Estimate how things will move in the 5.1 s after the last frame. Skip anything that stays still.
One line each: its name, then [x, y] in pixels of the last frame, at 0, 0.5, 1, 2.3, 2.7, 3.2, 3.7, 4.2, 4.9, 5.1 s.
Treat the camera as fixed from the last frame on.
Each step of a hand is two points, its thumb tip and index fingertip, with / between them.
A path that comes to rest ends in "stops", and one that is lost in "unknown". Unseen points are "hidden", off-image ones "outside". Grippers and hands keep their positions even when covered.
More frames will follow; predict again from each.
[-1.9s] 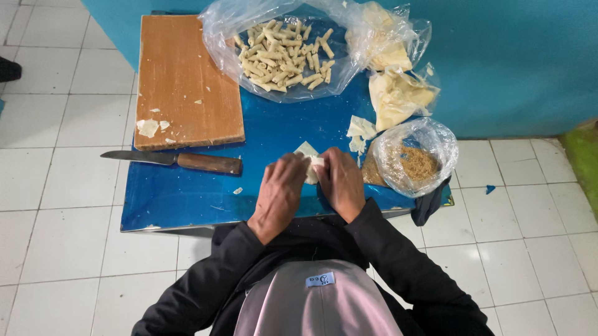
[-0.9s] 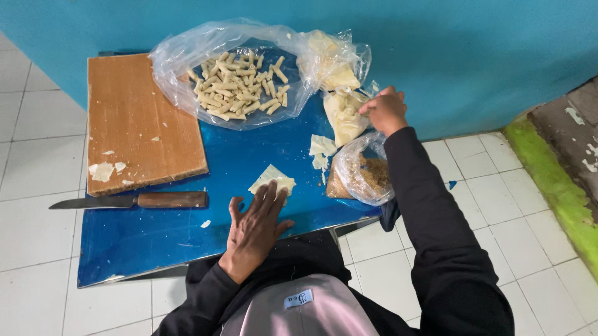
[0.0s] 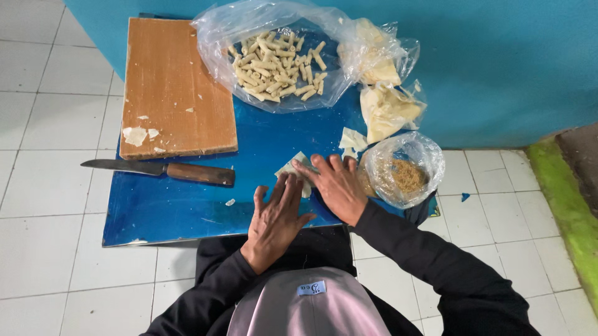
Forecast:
left hand: [311, 217]/[299, 180] [313, 218]/[302, 183] [310, 208]/[305, 173] [284, 183]/[278, 168] [285, 181]/[282, 166] [286, 176]/[285, 158] [298, 188]/[299, 163] [300, 197]/[299, 177] [301, 171]/[297, 169] [302, 175]/[297, 172]
right hand: [320, 175]/[297, 159] [324, 183]/[302, 162] [417, 174]/[398, 165] [326, 201]/[316, 191] [326, 174]/[321, 166] [316, 175]/[323, 170] [320, 183]/[307, 171] [309, 174]/[312, 172] [303, 173]/[307, 169] [304, 175]/[307, 171]

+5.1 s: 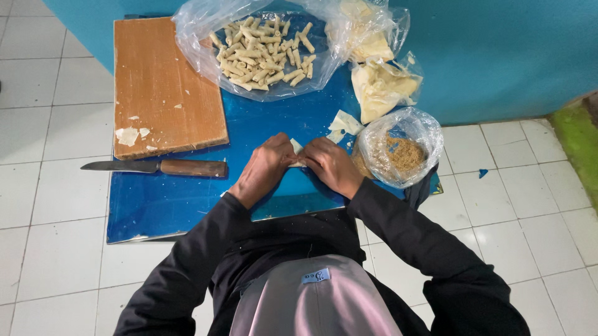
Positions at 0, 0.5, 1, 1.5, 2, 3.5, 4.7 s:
thin pastry wrapper: [296, 156] [294, 153] [293, 151] [298, 154] [296, 152] [296, 145] [285, 135]
left hand: [297, 160]/[292, 158] [294, 165]/[290, 160] [291, 165]/[288, 164] [292, 168]/[289, 160] [293, 164]/[290, 159] [290, 149]/[288, 149] [268, 158]/[271, 139]
right hand: [300, 161]/[303, 156] [300, 159]/[301, 156] [299, 144]/[302, 146] [317, 155]/[318, 153] [308, 166]/[302, 155] [302, 149]/[301, 145] [294, 133]/[287, 117]

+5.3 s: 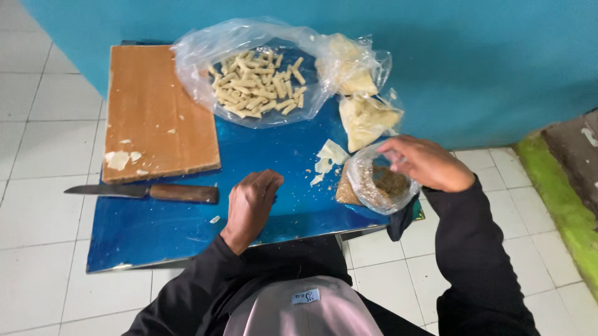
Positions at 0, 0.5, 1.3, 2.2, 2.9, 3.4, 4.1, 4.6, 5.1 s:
stack of pale yellow wrappers: hidden hidden [318, 130] [270, 175] [242, 185] [239, 186] [241, 197] [240, 184] [235, 181]
thin pastry wrapper: hidden hidden hidden hidden [292, 160] [277, 169] [273, 180] [282, 179] [283, 180]
left hand: [278, 181]/[278, 180] [280, 177]/[282, 175] [312, 165]/[309, 153] [271, 181]/[273, 177] [227, 186]/[235, 172] [228, 185]/[232, 176] [233, 190]/[229, 175] [240, 186]/[219, 161] [288, 213]/[284, 183]
right hand: [394, 160]/[383, 149] [349, 89]/[355, 76] [334, 129]/[327, 117] [284, 180]/[284, 174] [310, 158]/[309, 157] [289, 175]/[279, 167] [278, 180]/[282, 169] [285, 172]/[287, 156] [291, 178]/[289, 161]

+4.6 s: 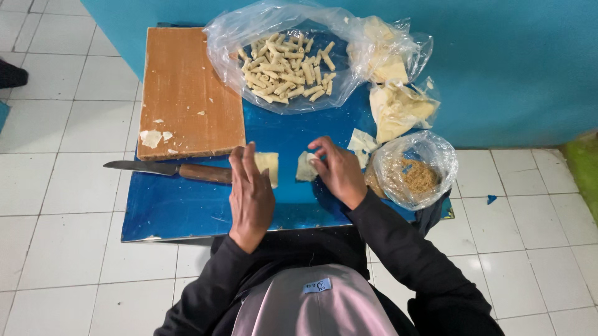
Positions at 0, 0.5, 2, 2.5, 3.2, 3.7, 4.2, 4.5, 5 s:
left hand: [265, 170]/[246, 144] [311, 200]/[308, 170] [321, 206]/[318, 175] [322, 205]/[317, 175] [322, 205]/[318, 175] [323, 205]/[317, 175] [319, 206]/[321, 178] [308, 195]/[304, 173] [299, 183]/[289, 173]
right hand: [310, 159]/[313, 144] [316, 166]/[314, 149] [410, 115]/[388, 110] [415, 126]/[397, 114] [348, 169]/[317, 160] [330, 176]/[308, 159] [426, 169]/[416, 169] [416, 182]/[413, 181] [311, 173]/[315, 173]

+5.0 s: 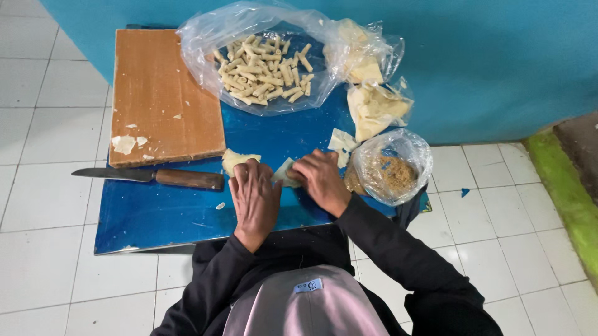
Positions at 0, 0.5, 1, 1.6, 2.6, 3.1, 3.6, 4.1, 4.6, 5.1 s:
thin pastry wrapper: [287, 173] [294, 173] [295, 173] [300, 172] [294, 169] [293, 171] [292, 171] [292, 171] [291, 167] [293, 160]
left hand: [281, 185]/[271, 175] [276, 180]/[279, 170] [292, 190]/[288, 170] [291, 182]/[291, 170] [286, 175]/[288, 173] [288, 183]/[288, 174] [290, 180]/[286, 176] [287, 170]/[285, 168] [286, 170]/[285, 166] [281, 164]/[286, 158]
right hand: [293, 174]/[296, 174] [319, 198]/[301, 176] [318, 203]/[309, 184] [331, 186]/[319, 173] [300, 173]/[306, 172] [300, 174]/[300, 173] [302, 177]/[295, 175] [295, 171]/[300, 166] [297, 169]/[296, 162] [314, 175]/[295, 159]

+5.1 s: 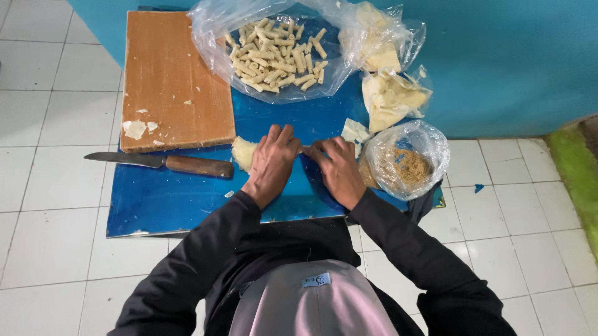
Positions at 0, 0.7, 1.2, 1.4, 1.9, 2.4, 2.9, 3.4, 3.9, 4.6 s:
stack of pale yellow wrappers: [244, 152] [252, 156] [254, 163] [257, 163] [259, 159] [250, 150] [254, 156] stops
thin pastry wrapper: hidden hidden [259, 151] [264, 152] [274, 133] [293, 160] [305, 164] stops
left hand: [291, 153]/[296, 147] [235, 160]/[232, 156] [244, 160]/[241, 151] [252, 163]/[250, 143] [259, 176]/[253, 160] [271, 177]/[270, 151] [299, 194]/[300, 167] [299, 194]/[297, 164] [300, 193]/[295, 163] [304, 195]/[300, 167]
right hand: [324, 166]/[305, 149] [295, 86]/[291, 78] [258, 146]/[261, 146] [262, 142]/[264, 147] [285, 128]/[284, 130] [309, 173]/[299, 166] [430, 104]/[408, 92] [409, 102]/[394, 99] [327, 170]/[301, 152] [337, 173]/[311, 154]

